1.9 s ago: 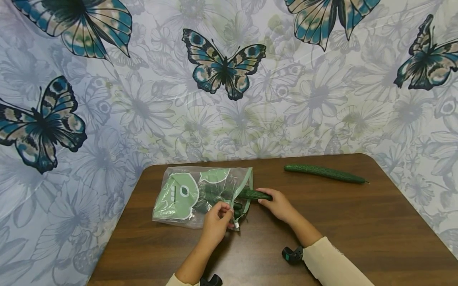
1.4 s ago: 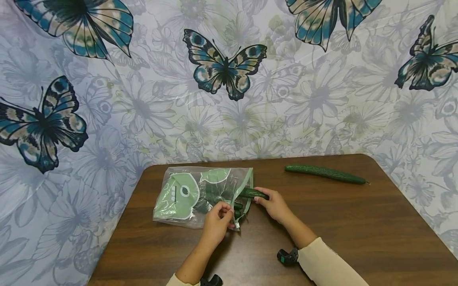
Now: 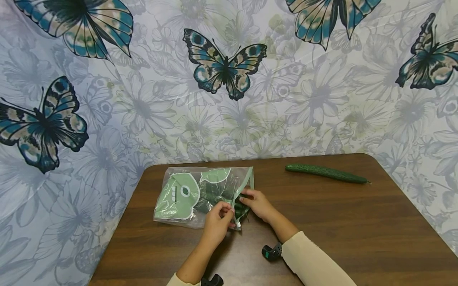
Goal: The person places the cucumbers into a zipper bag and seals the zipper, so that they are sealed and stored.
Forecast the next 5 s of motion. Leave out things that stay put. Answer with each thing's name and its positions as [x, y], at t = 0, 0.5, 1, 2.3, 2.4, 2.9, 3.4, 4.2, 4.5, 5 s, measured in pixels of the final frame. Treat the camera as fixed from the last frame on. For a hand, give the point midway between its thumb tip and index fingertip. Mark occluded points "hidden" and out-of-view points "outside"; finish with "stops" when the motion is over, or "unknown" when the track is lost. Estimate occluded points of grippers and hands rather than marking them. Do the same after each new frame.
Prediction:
right hand: [234, 196] [235, 194] [242, 187] [287, 172] [291, 171] [311, 170] [334, 170] [352, 175] [350, 177] [345, 182]

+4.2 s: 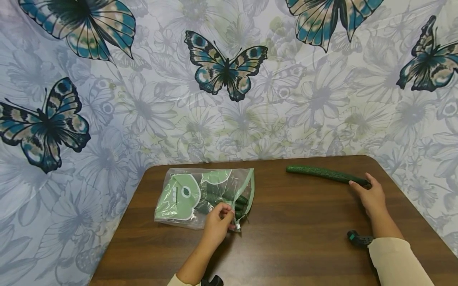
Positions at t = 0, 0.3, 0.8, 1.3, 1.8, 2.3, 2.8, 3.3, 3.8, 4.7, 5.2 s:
green cucumber: [329, 174] [329, 174] [328, 177] [328, 182] [328, 185] [325, 187] [315, 190] [307, 192] [299, 194] [280, 197] [273, 198]
right hand: [353, 176] [350, 179] [346, 183] [343, 189] [342, 195] [339, 197] [332, 198] [324, 200] [316, 200] [297, 203] [289, 203]

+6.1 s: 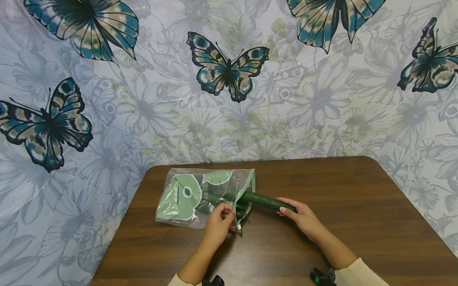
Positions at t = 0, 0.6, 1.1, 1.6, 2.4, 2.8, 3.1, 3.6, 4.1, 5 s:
green cucumber: [255, 199] [244, 196] [235, 195] [233, 194] [223, 192] [218, 192] [215, 192] [215, 192] hidden hidden
right hand: [271, 203] [259, 200] [251, 199] [256, 202] [251, 198] [245, 198] [239, 198] [237, 197] [250, 194] [251, 197]

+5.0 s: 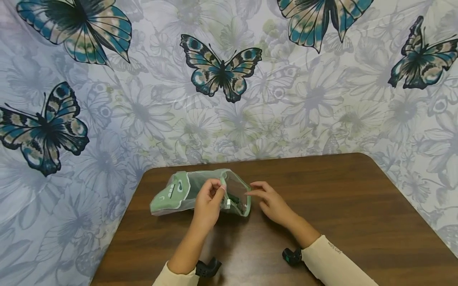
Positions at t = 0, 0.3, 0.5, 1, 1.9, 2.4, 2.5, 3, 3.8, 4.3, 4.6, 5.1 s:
clear zipper bag with green print: [201, 191] [208, 194] [212, 192] [215, 176] [255, 184] [273, 175] [274, 173] [266, 171] [271, 176] stops
left hand: [219, 187] [214, 179] [208, 172] [175, 144] [197, 155] [213, 166] [212, 166] [206, 141] [236, 137] [245, 138] stops
right hand: [247, 195] [242, 191] [243, 186] [251, 159] [273, 133] [282, 123] [288, 120] [307, 120] [281, 125] [252, 136] stops

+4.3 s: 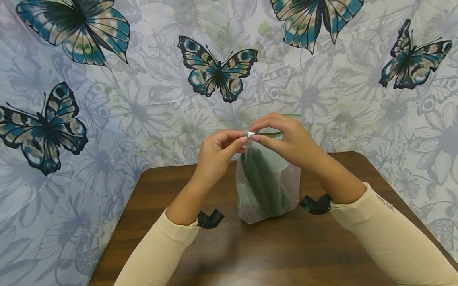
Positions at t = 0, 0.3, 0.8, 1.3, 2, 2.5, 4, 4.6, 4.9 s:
left hand: [241, 137] [242, 138] [240, 137] [239, 137] [236, 136] [232, 136] [223, 138] [221, 138] [219, 139]
right hand: [247, 135] [246, 137] [247, 138] [248, 139] [253, 138] [254, 137] [261, 136] [267, 137] [272, 138]

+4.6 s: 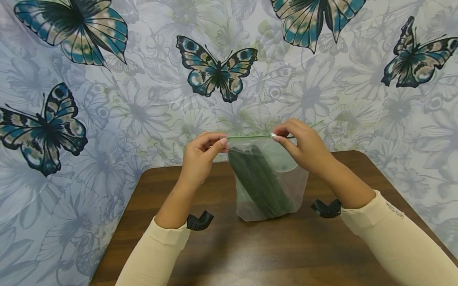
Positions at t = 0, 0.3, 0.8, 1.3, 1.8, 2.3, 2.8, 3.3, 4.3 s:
clear zipper bag with green print: [268, 174] [268, 175] [266, 177] [267, 173] [266, 172] [265, 172] [266, 170] [265, 169] [258, 150]
left hand: [221, 139] [219, 140] [215, 142] [215, 140] [213, 139] [210, 138] stops
right hand: [268, 138] [274, 138] [280, 139] [287, 136] [293, 131] [300, 129] [305, 126] [300, 118] [293, 123]

